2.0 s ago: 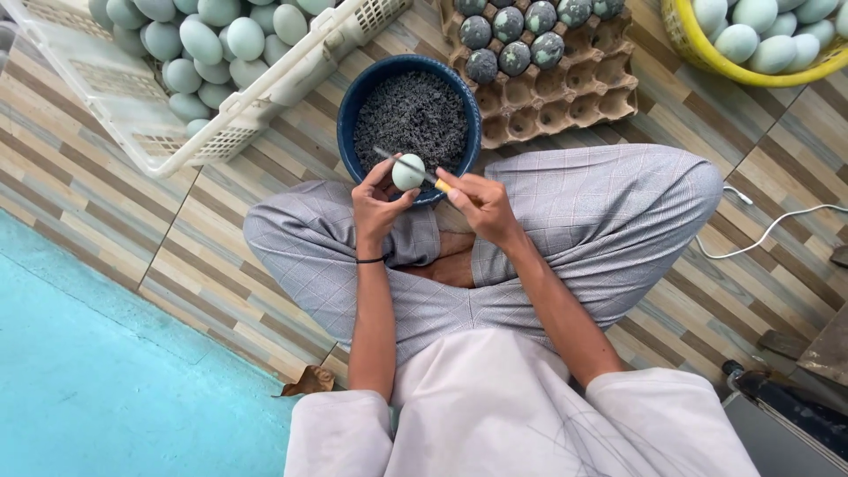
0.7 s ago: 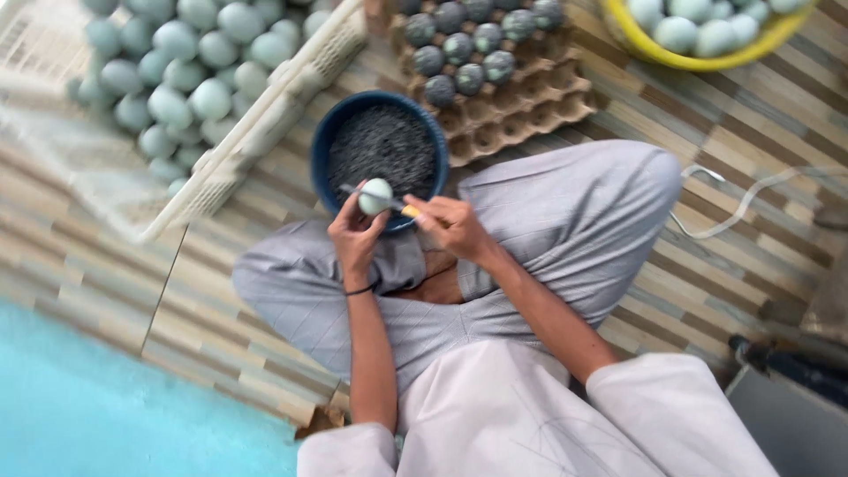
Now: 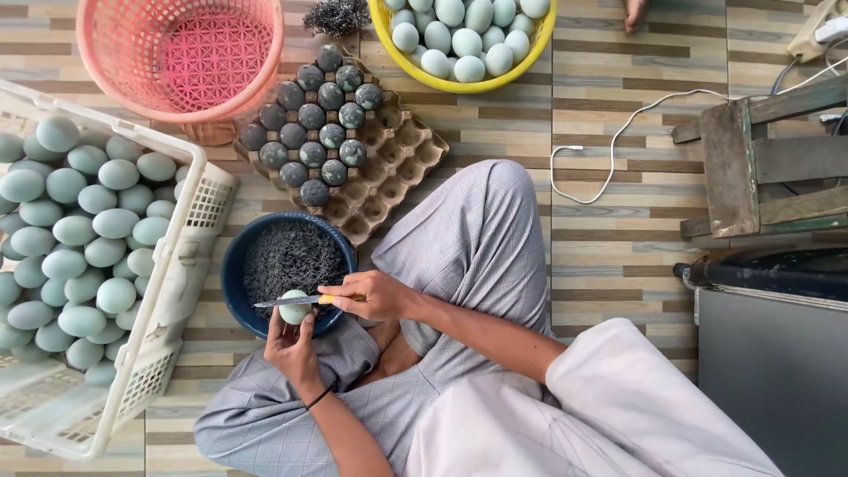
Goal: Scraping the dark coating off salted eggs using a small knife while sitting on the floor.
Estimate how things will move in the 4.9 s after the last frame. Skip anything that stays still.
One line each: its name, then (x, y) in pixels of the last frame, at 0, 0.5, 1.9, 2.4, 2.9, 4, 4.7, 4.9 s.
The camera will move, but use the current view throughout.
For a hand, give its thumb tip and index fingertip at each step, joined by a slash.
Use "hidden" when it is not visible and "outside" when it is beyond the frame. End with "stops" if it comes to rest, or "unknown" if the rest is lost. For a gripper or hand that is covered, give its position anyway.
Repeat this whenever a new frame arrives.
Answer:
pale blue-green egg: (294, 306) (284, 308) (253, 321) (258, 325) (268, 318) (244, 330) (258, 323) (260, 322)
small knife with yellow handle: (315, 299) (308, 300) (314, 307) (322, 310) (333, 301) (289, 315) (304, 313) (309, 310)
left hand: (313, 315)/(278, 304) (303, 312)/(271, 306) (273, 319)/(235, 321) (276, 324)/(239, 326) (285, 317)/(251, 320) (262, 330)/(224, 334) (276, 322)/(240, 326) (279, 323)/(242, 325)
right hand: (338, 303)/(320, 292) (326, 304)/(324, 303) (329, 308)/(320, 281) (309, 259)/(301, 252) (320, 264)/(337, 262) (279, 293)/(267, 284) (296, 291)/(313, 288) (306, 296)/(324, 297)

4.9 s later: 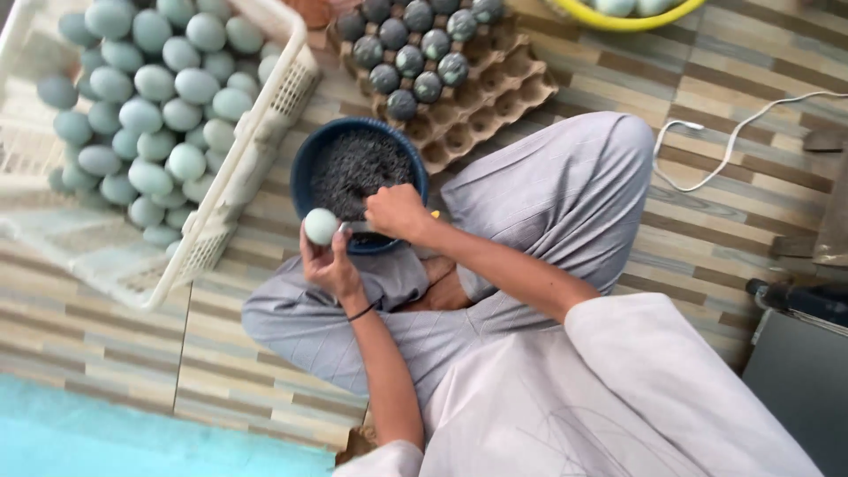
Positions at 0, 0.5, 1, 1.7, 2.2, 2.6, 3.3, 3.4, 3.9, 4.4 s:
pale blue-green egg: (321, 225) (317, 225) (305, 233) (310, 227) (311, 233) (310, 232) (310, 233) (319, 234) (318, 234) (301, 245)
left hand: (338, 231)/(304, 224) (335, 230)/(299, 221) (323, 237)/(291, 231) (328, 231)/(295, 225) (329, 235)/(292, 229) (326, 235)/(296, 225) (329, 237)/(297, 231) (335, 239)/(299, 231) (332, 232)/(295, 224) (315, 247)/(283, 242)
right hand: (368, 212)/(384, 217) (392, 178)/(354, 174) (363, 182)/(369, 182) (368, 187)/(352, 195) (396, 183)/(352, 164) (379, 185)/(347, 187) (412, 154)/(371, 140) (433, 152)/(376, 135) (380, 166)/(368, 164) (378, 189)/(381, 195)

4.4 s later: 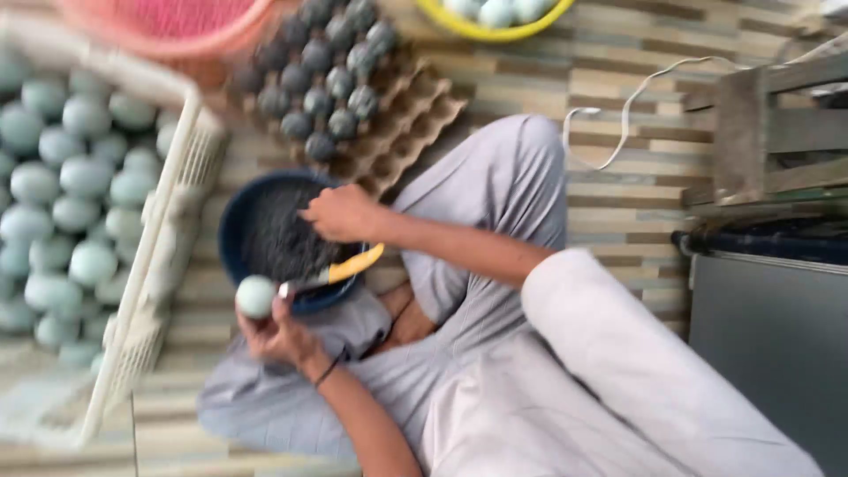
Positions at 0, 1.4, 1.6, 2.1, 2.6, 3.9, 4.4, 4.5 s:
pale blue-green egg: (256, 297) (275, 302) (259, 292) (257, 282) (253, 281) (300, 261) (305, 262) (306, 263)
small knife with yellow handle: (329, 276) (342, 289) (326, 279) (322, 272) (318, 270) (333, 257) (333, 271) (333, 272)
left hand: (271, 295)/(235, 297) (294, 302)/(253, 295) (280, 300)/(241, 292) (275, 289)/(240, 281) (271, 283)/(238, 276) (321, 268)/(282, 253) (329, 272)/(290, 254) (330, 272)/(290, 255)
right hand: (329, 226)/(333, 230) (497, 248)/(475, 233) (363, 247)/(344, 224) (345, 273)/(331, 246) (348, 273)/(338, 261) (355, 263)/(343, 260) (352, 265)/(336, 265) (349, 268)/(335, 266)

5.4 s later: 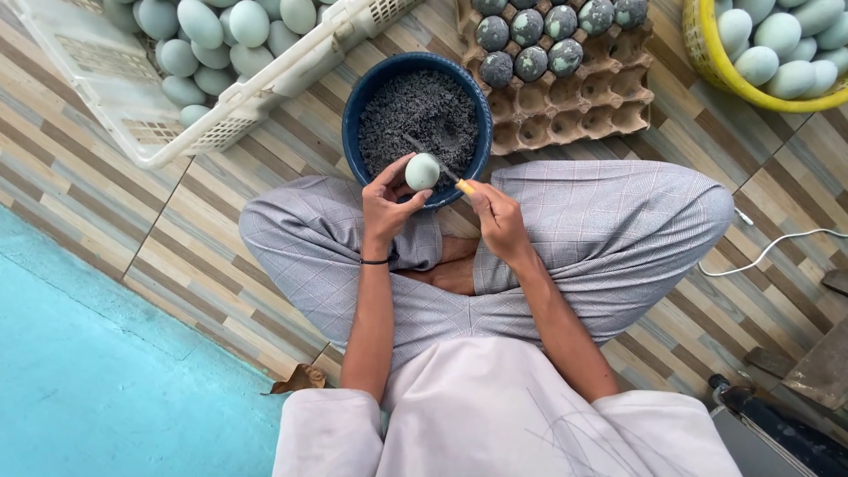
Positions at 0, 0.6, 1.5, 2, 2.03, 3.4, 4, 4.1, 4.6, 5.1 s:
pale blue-green egg: (423, 171) (422, 171) (423, 174) (421, 171) (420, 172) (405, 173) (420, 171) stops
small knife with yellow handle: (454, 179) (452, 184) (450, 180) (442, 185) (444, 185) (436, 180) (447, 185) (442, 195) (441, 189) (439, 187)
left hand: (436, 193)/(414, 155) (436, 192)/(415, 154) (435, 195)/(416, 159) (434, 193)/(414, 156) (432, 193)/(412, 156) (416, 191)/(397, 158) (427, 189)/(411, 155) stops
right hand: (474, 190)/(459, 182) (469, 191)/(454, 186) (468, 190)/(457, 184) (459, 194)/(451, 189) (459, 192)/(451, 189) (451, 193)/(446, 192) (461, 198)/(454, 190) (459, 202)/(452, 192) (457, 195)/(447, 191) (459, 193)/(449, 187)

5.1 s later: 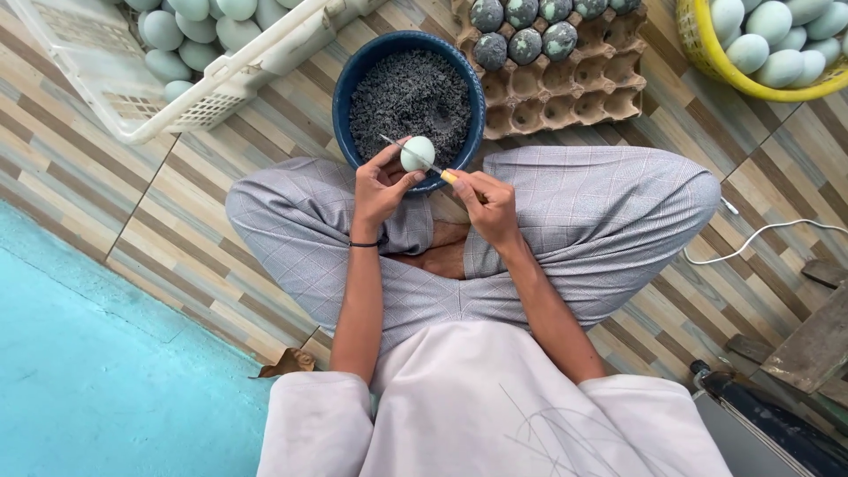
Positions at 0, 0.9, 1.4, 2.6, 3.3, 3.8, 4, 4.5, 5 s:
left hand: (430, 176)/(411, 138) (431, 183)/(411, 140) (428, 183)/(411, 142) (423, 173)/(410, 136) (428, 173)/(410, 134) (430, 178)/(411, 134) (431, 182)/(411, 137) (415, 171)/(398, 127) (414, 170)/(406, 138)

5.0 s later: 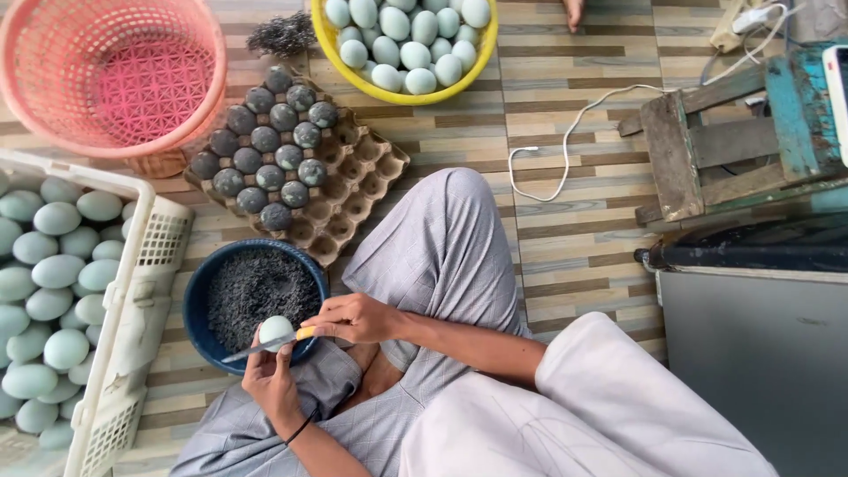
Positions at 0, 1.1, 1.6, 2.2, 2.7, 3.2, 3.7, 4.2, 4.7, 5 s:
small knife with yellow handle: (293, 337) (295, 326) (294, 330) (298, 323) (296, 316) (296, 319) (294, 316) (298, 330) (294, 315) (298, 324)
left hand: (288, 345)/(265, 327) (297, 335)/(259, 321) (296, 334)/(259, 319) (292, 333)/(255, 319) (288, 334)/(254, 321) (277, 336)/(261, 319) (301, 327)/(269, 319) (289, 331)/(257, 320) (283, 335)/(262, 320) (274, 336)/(265, 319)

